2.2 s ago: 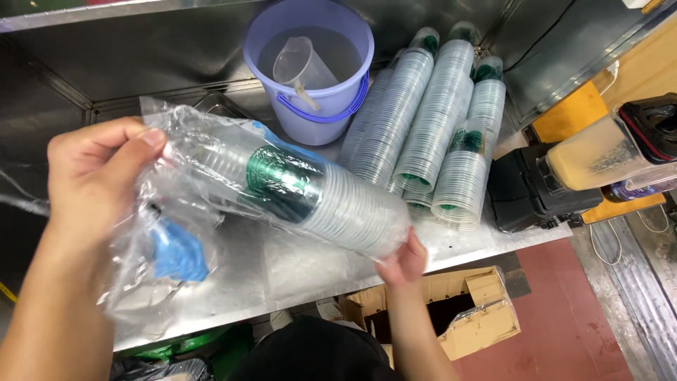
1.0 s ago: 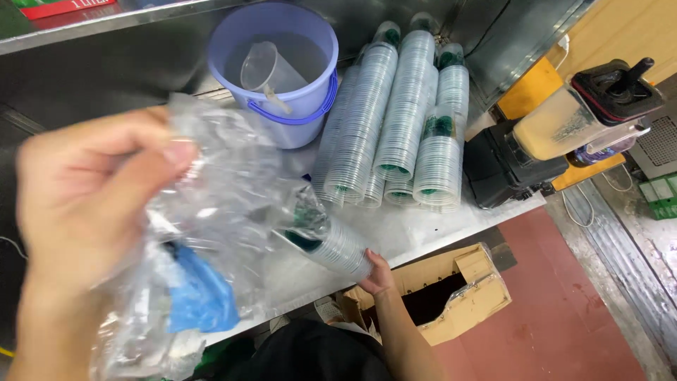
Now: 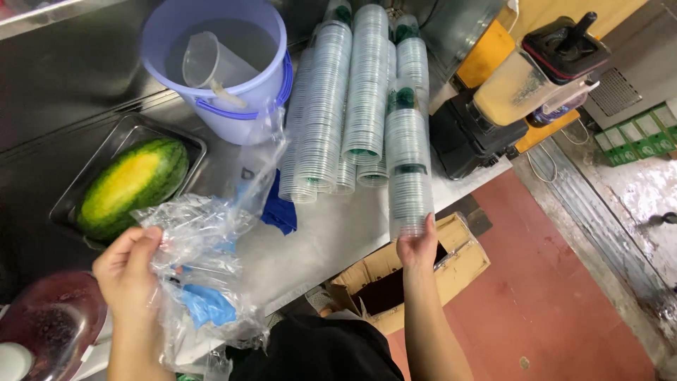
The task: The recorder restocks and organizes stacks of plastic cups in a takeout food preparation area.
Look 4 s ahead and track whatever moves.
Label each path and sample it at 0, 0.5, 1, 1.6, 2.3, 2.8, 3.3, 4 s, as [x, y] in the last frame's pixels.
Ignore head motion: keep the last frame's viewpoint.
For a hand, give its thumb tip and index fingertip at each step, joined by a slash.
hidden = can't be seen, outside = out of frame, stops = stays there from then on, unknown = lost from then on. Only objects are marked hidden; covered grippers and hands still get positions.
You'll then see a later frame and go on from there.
short stack of clear plastic cups: [409, 190] [413, 141] [402, 151] stops
bunch of clear and blue plastic wrappers: [206, 265] [249, 294] [266, 333] outside outside outside outside hidden
left hand: [157, 233]/[165, 234] [210, 268]/[220, 273] [246, 287]/[250, 296] outside unknown
right hand: [433, 216]/[423, 208] [432, 157]/[422, 149] [297, 334]/[248, 245] [214, 373]/[200, 349] outside outside outside [354, 343]/[364, 325]

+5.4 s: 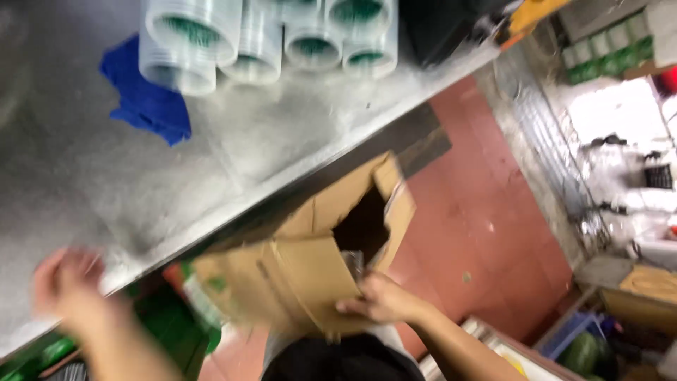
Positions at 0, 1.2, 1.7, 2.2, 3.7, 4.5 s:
brown cardboard box: [307, 259] [299, 223] [300, 219] [300, 215] [300, 220] [306, 216]
black-handled knife: outside outside outside [10, 158] [254, 263] [224, 285]
left hand: [70, 248]/[68, 246] [214, 231]/[205, 220] [3, 118]/outside [47, 121]/[39, 114] [292, 292]/[276, 269] [288, 296]/[282, 274]
right hand: [343, 303]/[336, 288] [377, 204]/[381, 182] unknown

